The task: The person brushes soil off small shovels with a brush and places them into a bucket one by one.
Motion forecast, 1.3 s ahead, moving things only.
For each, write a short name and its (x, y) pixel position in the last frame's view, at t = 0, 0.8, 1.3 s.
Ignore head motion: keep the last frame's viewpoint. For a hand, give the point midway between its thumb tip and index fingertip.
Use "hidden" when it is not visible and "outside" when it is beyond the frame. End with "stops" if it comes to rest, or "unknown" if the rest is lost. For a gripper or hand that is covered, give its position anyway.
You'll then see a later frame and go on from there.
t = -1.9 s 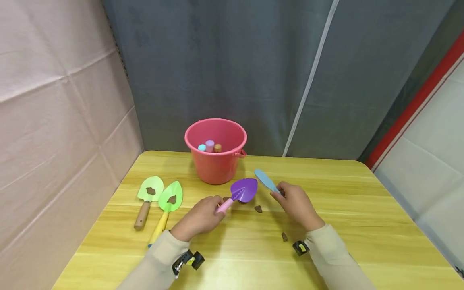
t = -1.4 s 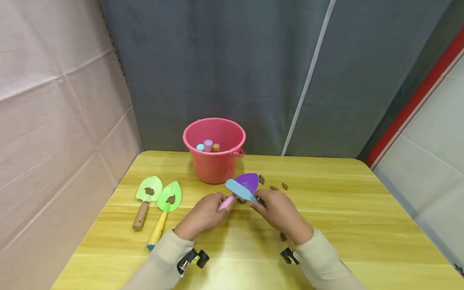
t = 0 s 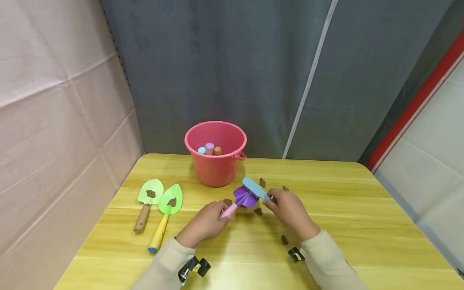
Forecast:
blue brush: (257, 190) (246, 197) hidden

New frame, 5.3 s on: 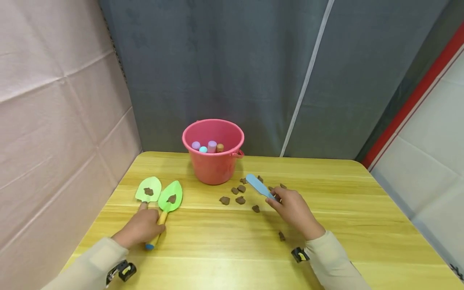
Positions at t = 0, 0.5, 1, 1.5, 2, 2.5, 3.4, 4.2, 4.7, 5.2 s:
blue brush: (260, 186) (255, 187) (244, 196) (249, 196) (256, 192) (266, 183) (253, 193) (254, 192) (259, 191) (266, 185)
green shovel with yellow handle: (165, 211) (205, 201) (238, 202) (239, 205) (237, 206) (235, 206) (235, 202) (232, 205) stops
left hand: (159, 228) (192, 216) (226, 216) (227, 217) (227, 215) (226, 214) (226, 213) (223, 213) (218, 221) (217, 221)
right hand: (268, 202) (262, 203) (255, 212) (259, 211) (265, 206) (272, 198) (264, 207) (265, 205) (269, 205) (272, 202)

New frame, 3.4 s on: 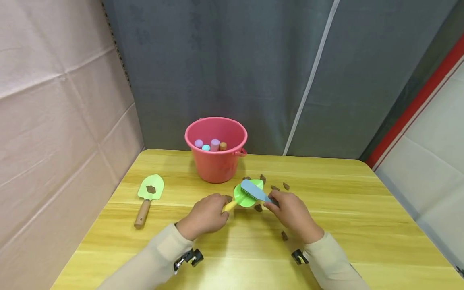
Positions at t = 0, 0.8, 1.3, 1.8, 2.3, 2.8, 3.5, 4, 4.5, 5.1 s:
blue brush: (256, 192) (257, 191) (262, 190) (269, 184) (251, 193) (259, 186) (256, 192) (280, 180) (274, 181) (271, 181)
left hand: (229, 212) (226, 212) (221, 220) (220, 220) (223, 219) (227, 221) (230, 221) (225, 216) (225, 208) (224, 210)
right hand: (267, 207) (268, 205) (272, 204) (275, 201) (262, 209) (268, 203) (266, 207) (286, 195) (281, 197) (278, 197)

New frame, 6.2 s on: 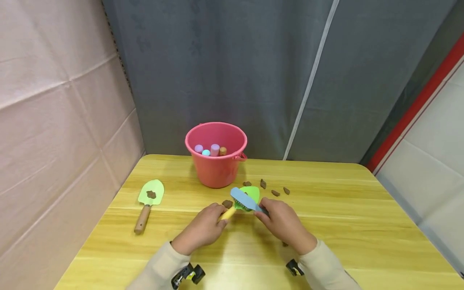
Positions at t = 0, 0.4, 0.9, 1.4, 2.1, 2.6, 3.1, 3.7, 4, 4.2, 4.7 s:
blue brush: (246, 201) (249, 200) (256, 196) (264, 193) (250, 196) (257, 195) (247, 201) (259, 194) (245, 201) (245, 204) hidden
right hand: (258, 216) (261, 216) (267, 212) (272, 207) (262, 212) (266, 211) (261, 215) (268, 210) (259, 216) (258, 219) unknown

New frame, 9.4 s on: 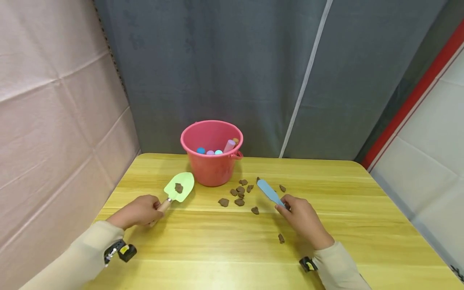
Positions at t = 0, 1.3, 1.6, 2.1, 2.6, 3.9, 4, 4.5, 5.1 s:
blue brush: (271, 193) (242, 204) (244, 204) (253, 200) (263, 190) (244, 197) (236, 205) (256, 189) (240, 198)
pale green shovel with wooden handle: (172, 197) (233, 209) (233, 210) (231, 213) (230, 214) (229, 208) (231, 209) (229, 205) (236, 200)
left hand: (158, 217) (218, 228) (219, 229) (216, 231) (214, 233) (215, 226) (216, 226) (215, 223) (222, 218)
right hand: (278, 209) (253, 219) (255, 219) (262, 215) (271, 205) (254, 213) (250, 218) (263, 204) (251, 213)

